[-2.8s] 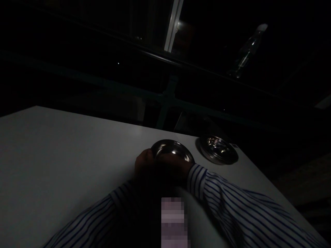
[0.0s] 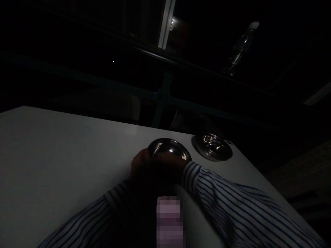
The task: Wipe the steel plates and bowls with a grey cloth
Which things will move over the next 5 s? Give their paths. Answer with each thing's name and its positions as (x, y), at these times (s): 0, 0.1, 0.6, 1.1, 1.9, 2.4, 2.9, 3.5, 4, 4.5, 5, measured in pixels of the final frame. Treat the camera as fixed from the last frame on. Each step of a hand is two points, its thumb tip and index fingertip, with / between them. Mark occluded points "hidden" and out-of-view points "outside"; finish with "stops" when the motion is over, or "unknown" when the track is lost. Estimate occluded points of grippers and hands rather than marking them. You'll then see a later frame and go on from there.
steel bowl: (169, 158) (169, 159) (168, 157) (170, 158) (167, 155) (164, 154) (163, 154) (165, 154) stops
grey cloth: hidden (156, 154) (155, 158) (153, 158) (151, 157) (158, 151) (159, 152) (151, 153) (153, 153) (163, 162) (157, 151)

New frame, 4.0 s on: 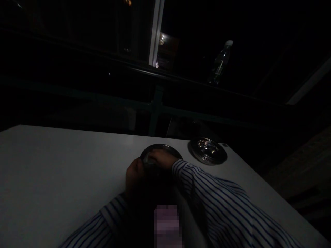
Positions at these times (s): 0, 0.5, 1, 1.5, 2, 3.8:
grey cloth: (149, 162) (159, 170) (154, 159) (148, 169) (146, 163) (172, 174)
left hand: (142, 160)/(149, 162) (141, 160)/(148, 163) (141, 160)/(148, 163) (138, 159)/(145, 158) (137, 156)/(144, 159) (142, 159)/(146, 156)
right hand: (150, 164)/(148, 162) (166, 183)/(161, 180) (151, 157)/(151, 155) (146, 171)/(144, 168) (142, 154)/(140, 152) (172, 190)/(165, 190)

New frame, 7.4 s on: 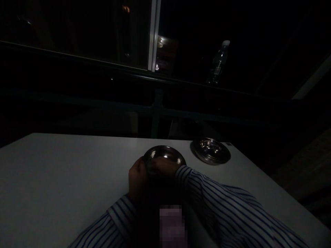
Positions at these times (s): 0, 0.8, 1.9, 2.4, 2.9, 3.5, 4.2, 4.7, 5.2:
grey cloth: (151, 168) hidden hidden (153, 165) (158, 176) (152, 162) (170, 152) (183, 186) hidden

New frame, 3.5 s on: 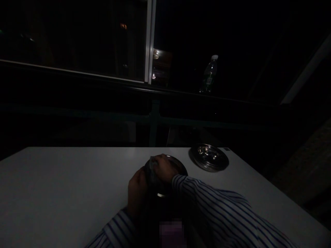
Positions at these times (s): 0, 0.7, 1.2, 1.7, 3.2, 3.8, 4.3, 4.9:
steel bowl: (165, 176) (166, 177) (166, 178) (165, 178) (159, 176) (160, 172) stops
grey cloth: (152, 172) (169, 161) (183, 197) hidden (161, 161) (189, 174) (207, 178) (200, 166)
left hand: (145, 171)/(151, 169) (146, 171)/(150, 170) (143, 172)/(148, 169) (143, 173)/(146, 169) (140, 172)/(148, 175) (133, 166)/(133, 163) (201, 161)/(198, 159) (198, 149)/(193, 150)
right hand: (156, 166)/(152, 163) (168, 164)/(168, 162) (179, 205)/(171, 201) unknown

